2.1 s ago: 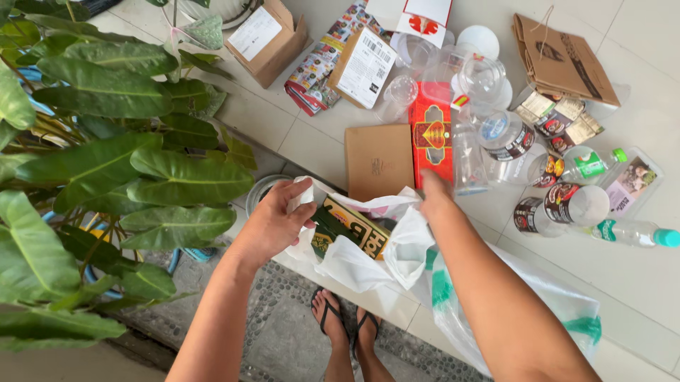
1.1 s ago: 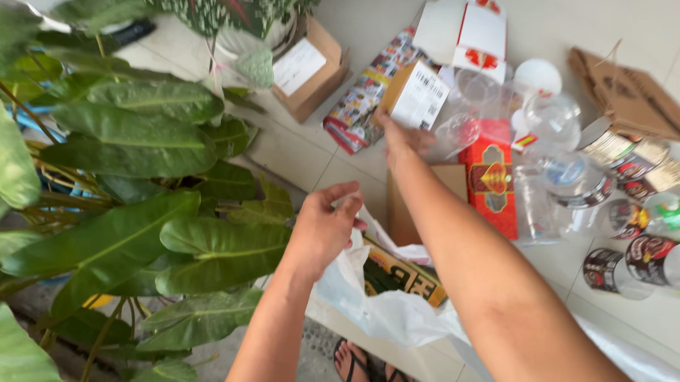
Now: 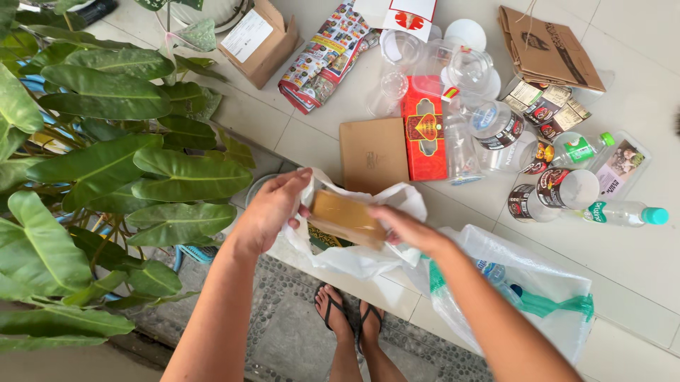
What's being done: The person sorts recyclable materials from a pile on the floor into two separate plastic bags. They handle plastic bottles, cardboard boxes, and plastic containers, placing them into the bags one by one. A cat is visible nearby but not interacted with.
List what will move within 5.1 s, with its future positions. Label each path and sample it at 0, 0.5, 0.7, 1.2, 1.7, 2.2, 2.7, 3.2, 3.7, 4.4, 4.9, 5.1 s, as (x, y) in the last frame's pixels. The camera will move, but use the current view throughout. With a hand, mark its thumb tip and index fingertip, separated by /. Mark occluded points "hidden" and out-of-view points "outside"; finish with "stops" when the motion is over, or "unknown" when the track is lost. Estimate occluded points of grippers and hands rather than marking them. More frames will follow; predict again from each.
small closed cardboard box with barcode label: (346, 218) (325, 214) stops
open-flap cardboard box with white label: (258, 42) (258, 42) (258, 42) (258, 42) (264, 49) (257, 34) (366, 118) (352, 229) (355, 245) (346, 277) (346, 273) (367, 250)
white plastic bag with red print: (356, 242) (364, 240) (352, 238) (350, 214) (320, 190) (332, 201) (342, 223) (334, 236) (342, 245) (357, 246) stops
left hand: (306, 176)/(316, 175) (309, 174)/(305, 170) (314, 176)/(308, 167) (309, 146)/(316, 148) (305, 137)/(309, 133) (311, 157)/(311, 141) (284, 185)/(293, 161) (291, 228)/(295, 179) (287, 211)/(281, 155) (287, 230)/(284, 186) (301, 244)/(293, 186) (300, 234)/(282, 180)
right hand: (376, 211)/(370, 215) (396, 228)/(387, 193) (387, 210)/(402, 157) (297, 106)/(305, 97) (274, 54)/(277, 36) (275, 36)/(273, 14) (385, 148)/(395, 122) (366, 244)/(373, 216) (345, 301)/(338, 267) (365, 321)/(359, 286) (362, 258)/(375, 235) (379, 245)/(405, 213)

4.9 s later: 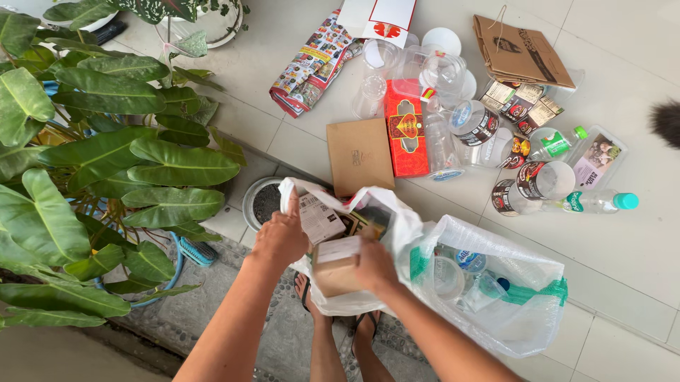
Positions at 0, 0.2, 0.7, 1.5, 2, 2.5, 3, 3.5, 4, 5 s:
open-flap cardboard box with white label: (342, 265) (362, 245) (368, 230) stops
flat plain brown carton: (360, 156) (360, 156) (360, 156) (360, 156) (353, 144) (346, 122) (383, 218) (328, 247) stops
white plastic bag with red print: (351, 244) (354, 242) (361, 232) (350, 228) (352, 224) (357, 227) (345, 237) (345, 242) (348, 241) (356, 237)
left hand: (298, 238)/(290, 184) (297, 229)/(279, 179) (300, 230)/(297, 183) (291, 215)/(306, 187) (301, 216)/(310, 186) (292, 223)/(302, 177) (289, 235)/(282, 175) (286, 252)/(287, 194) (274, 252)/(271, 193) (318, 219)/(297, 171)
right hand: (359, 253)/(370, 232) (375, 241)/(399, 211) (388, 223)/(412, 178) (398, 182)/(411, 188) (381, 184)/(391, 190) (385, 174)/(397, 166) (411, 250)/(425, 224) (378, 237)/(371, 214) (446, 218)/(442, 207) (427, 180)/(429, 174)

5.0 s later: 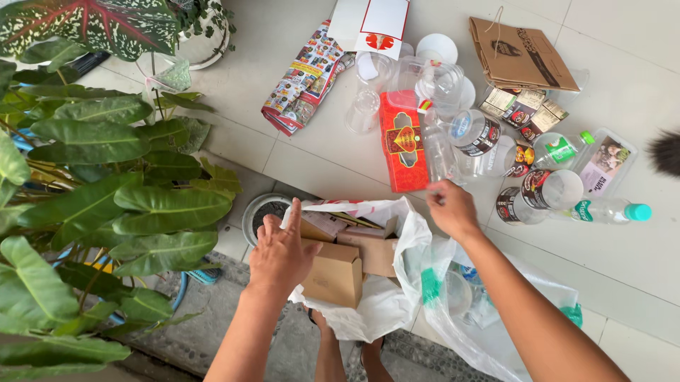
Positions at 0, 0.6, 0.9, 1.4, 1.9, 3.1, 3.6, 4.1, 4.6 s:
white plastic bag with red print: (359, 267) (360, 270) (362, 265) (351, 254) stops
clear plastic cup: (363, 110) (363, 110) (359, 123) (466, 173) (495, 309) hidden hidden hidden hidden
clear water bottle with teal cap: (603, 210) (603, 210) (603, 210) (603, 210) (603, 210) (603, 210) (590, 210) (617, 222) (528, 317)
left hand: (318, 250)/(294, 200) (326, 233)/(336, 224) (331, 200)/(339, 186) (393, 216)/(392, 203) (451, 311)/(445, 277) (423, 310)/(432, 266) (453, 300)/(447, 264) (443, 286)/(448, 248) (436, 283)/(450, 244)
right hand: (429, 195)/(430, 189) (366, 132)/(359, 97) (370, 139)/(368, 107) (489, 197)/(515, 163) (515, 327)/(532, 297) (537, 280)/(529, 250) (567, 212)/(588, 200) (646, 236)/(652, 229) (534, 330)/(533, 301)

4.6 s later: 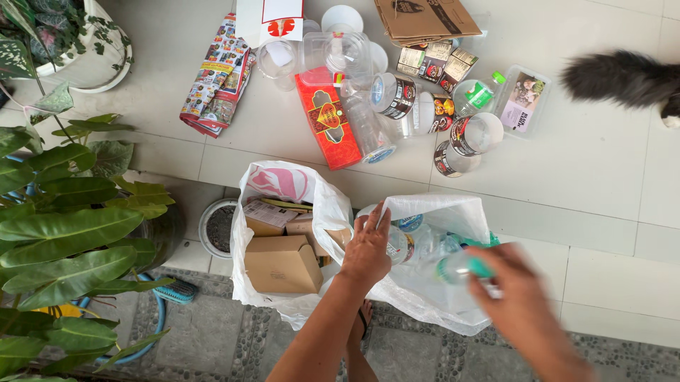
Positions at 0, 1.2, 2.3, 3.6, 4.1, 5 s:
translucent plastic sack with green stripe: (425, 261) (424, 256) (428, 235) (423, 233) (430, 239) (429, 242)
clear water bottle with teal cap: (459, 267) (450, 241) hidden hidden hidden hidden
dark printed paper cup: (436, 114) (436, 114) (436, 110) (459, 155) (423, 259) (435, 262)
left hand: (377, 253)/(386, 211) (368, 248)/(382, 200) (366, 227)/(372, 178) (375, 223)/(375, 193) (364, 246)/(378, 206) (371, 238)/(378, 198)
right hand: (465, 278)/(460, 250) (473, 249)/(476, 200) (441, 154)/(437, 145) (470, 170)/(479, 171) (420, 247)/(429, 248) (407, 142)/(416, 133)

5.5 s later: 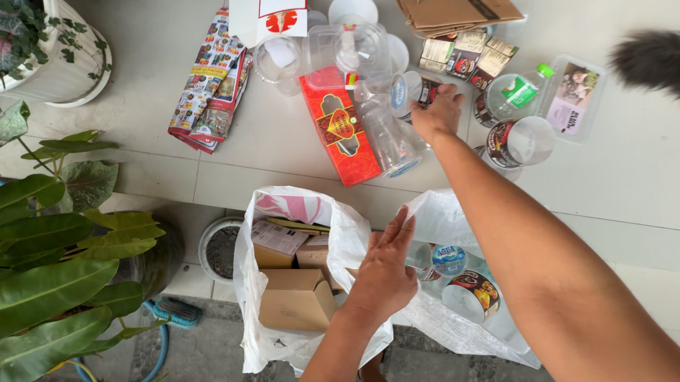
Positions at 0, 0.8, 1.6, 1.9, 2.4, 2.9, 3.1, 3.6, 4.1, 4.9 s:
translucent plastic sack with green stripe: (467, 278) (477, 280) (477, 287) (477, 280) (458, 267) (474, 267) (471, 265) (468, 264) (468, 276) (465, 273)
dark printed paper cup: (419, 95) (532, 164) (454, 292) stops
small clear cup with blue foil lid: (398, 93) (398, 93) (398, 93) (398, 93) (400, 111) (437, 98) (517, 166) (464, 266) (442, 259) (442, 259)
left hand: (405, 271)/(409, 218) (393, 283)/(405, 229) (401, 280)/(409, 223) (403, 270)/(403, 214) (404, 257)/(402, 204) (403, 250)/(401, 203) (396, 253)/(400, 205) (394, 256)/(401, 206) (399, 256)/(399, 208) (407, 253)/(406, 202)
right hand: (412, 104)/(443, 88) (591, 205)/(580, 165) (463, 203)/(458, 192) (419, 142)/(420, 111) (425, 122)/(401, 104) (463, 113)/(462, 84) (523, 181)/(530, 145) (482, 283)/(478, 255) (455, 173)/(455, 167) (436, 145)/(468, 102)

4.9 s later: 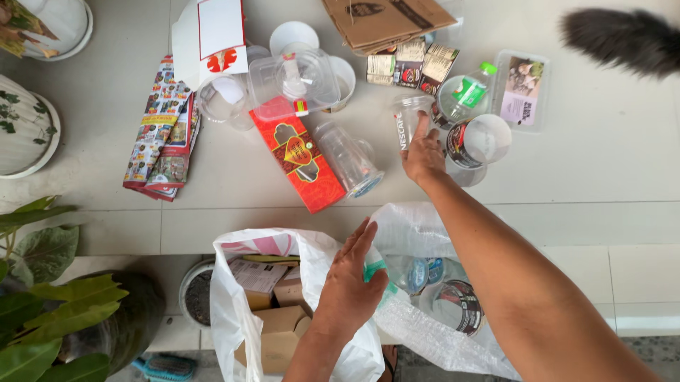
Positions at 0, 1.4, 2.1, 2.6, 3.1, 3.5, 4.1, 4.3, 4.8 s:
translucent plastic sack with green stripe: (441, 286) (456, 320) (440, 304) (446, 313) (443, 305) (447, 313) (454, 291) stops
clear Nescafe plastic cup: (414, 125) (398, 293) stops
dark printed paper cup: (479, 141) (479, 141) (479, 141) (479, 141) (459, 137) (502, 195) (458, 268) stops
left hand: (379, 274)/(371, 221) (380, 335)/(382, 271) (364, 318)/(365, 265) (375, 319)/(379, 269) (379, 303)/(386, 265) (377, 271)/(393, 242) (374, 286)/(383, 227) (377, 288)/(382, 224) (388, 286)/(387, 222)
right hand: (403, 157)/(425, 112) (525, 319)/(524, 275) (501, 294)/(503, 246) (461, 171)/(487, 129) (449, 151)/(473, 102) (529, 229)/(525, 160) (471, 344)/(482, 248) (476, 247)/(492, 217) (436, 185)/(449, 134)

